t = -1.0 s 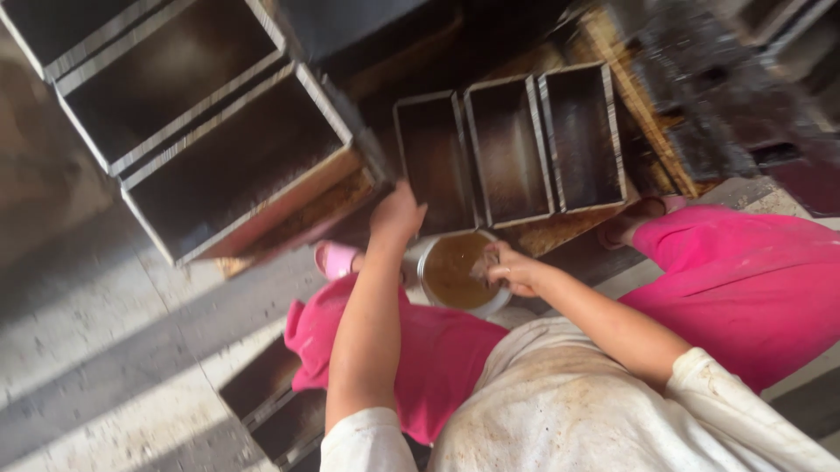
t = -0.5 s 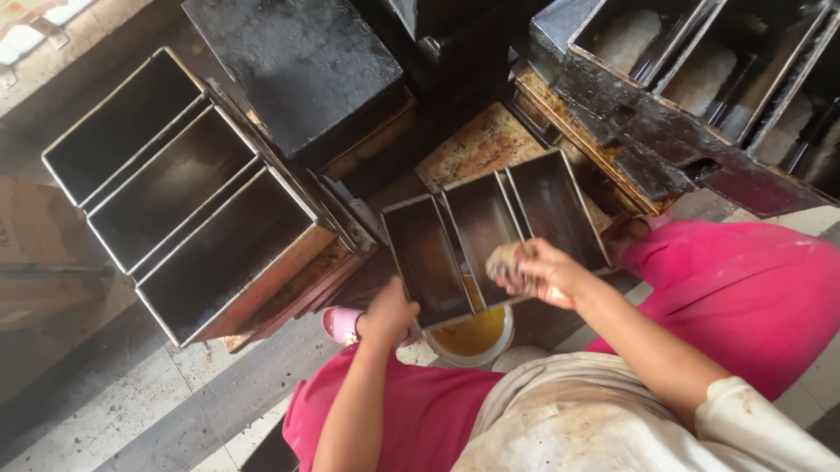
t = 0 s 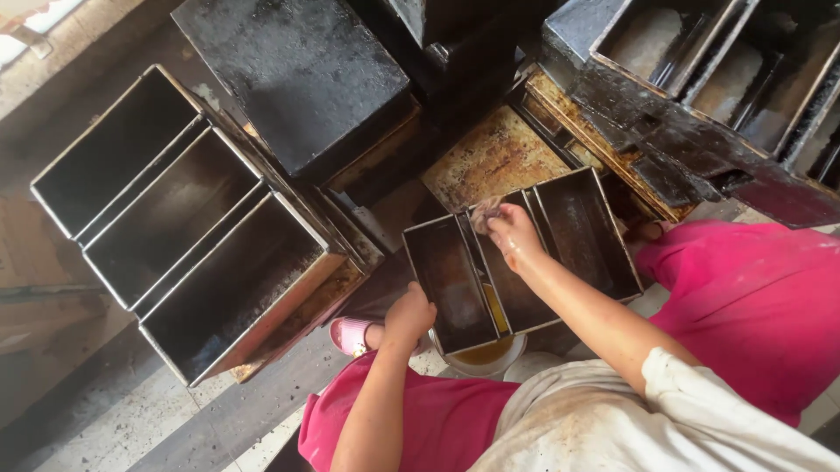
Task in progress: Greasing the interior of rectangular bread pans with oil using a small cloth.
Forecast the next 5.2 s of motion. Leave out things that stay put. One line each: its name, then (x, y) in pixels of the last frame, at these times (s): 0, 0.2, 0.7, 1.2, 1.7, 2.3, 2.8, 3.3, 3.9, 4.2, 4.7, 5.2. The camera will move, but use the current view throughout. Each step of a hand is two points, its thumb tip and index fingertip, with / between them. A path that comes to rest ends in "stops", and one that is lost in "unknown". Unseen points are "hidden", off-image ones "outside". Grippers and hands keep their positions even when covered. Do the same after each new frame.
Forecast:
dark three-compartment bread pan: (520, 260) (522, 263) (519, 263) (520, 262) (517, 256) (512, 251) (510, 248) (513, 251) (509, 257) (512, 260) (508, 252) (506, 249)
small oily cloth: (487, 215) (488, 218) (506, 213) (491, 222) (499, 264) (458, 227) (515, 310) (532, 314) hidden hidden hidden hidden
left hand: (430, 304)/(414, 296) (429, 305)/(417, 297) (429, 306)/(415, 296) (425, 300)/(416, 289) (428, 297)/(415, 288) (424, 294)/(411, 284) (422, 291)/(408, 282) (425, 293)/(410, 281) (423, 298)/(404, 281) (424, 300)/(409, 289) stops
right hand: (491, 216)/(492, 204) (482, 224)/(484, 215) (510, 205)/(510, 199) (492, 219)/(490, 210) (494, 270)/(486, 262) (451, 222)/(479, 211) (514, 320)/(517, 311) (545, 323)/(521, 322) (565, 310)/(559, 309) (515, 237)/(509, 224) (525, 236)/(526, 231) (544, 291)/(542, 296)

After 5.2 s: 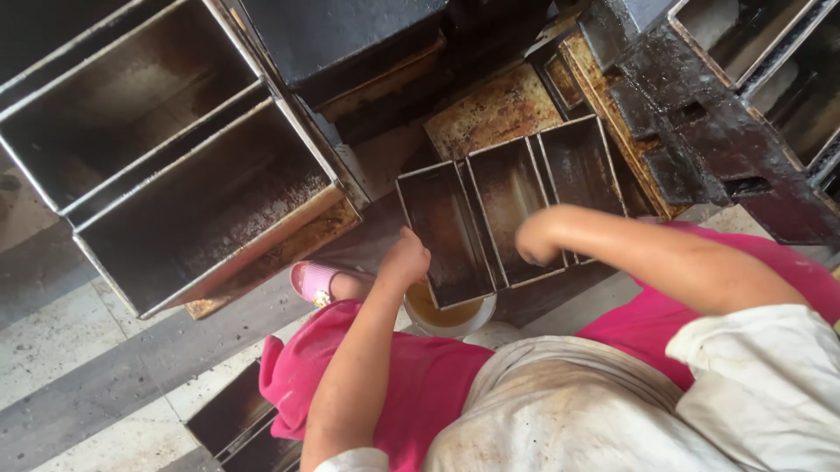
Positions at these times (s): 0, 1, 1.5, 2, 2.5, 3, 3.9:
dark three-compartment bread pan: (514, 210) (512, 206) (512, 203) (507, 206) (490, 215) (489, 217) (491, 223)
small oily cloth: hidden hidden (498, 255) (594, 237) (539, 265) (530, 274) (546, 186)
left hand: (421, 249)/(407, 242) (420, 247)/(394, 227) (417, 237)/(390, 213) (415, 232)/(390, 201) (473, 203)/(434, 181) (463, 202)/(442, 178) (466, 203)/(445, 174)
right hand: (545, 257)/(540, 261) (499, 195)/(498, 192) (508, 266)/(495, 254) (593, 241)/(577, 227) (541, 269)/(539, 266) (543, 279)/(533, 280) (546, 182)/(537, 186)

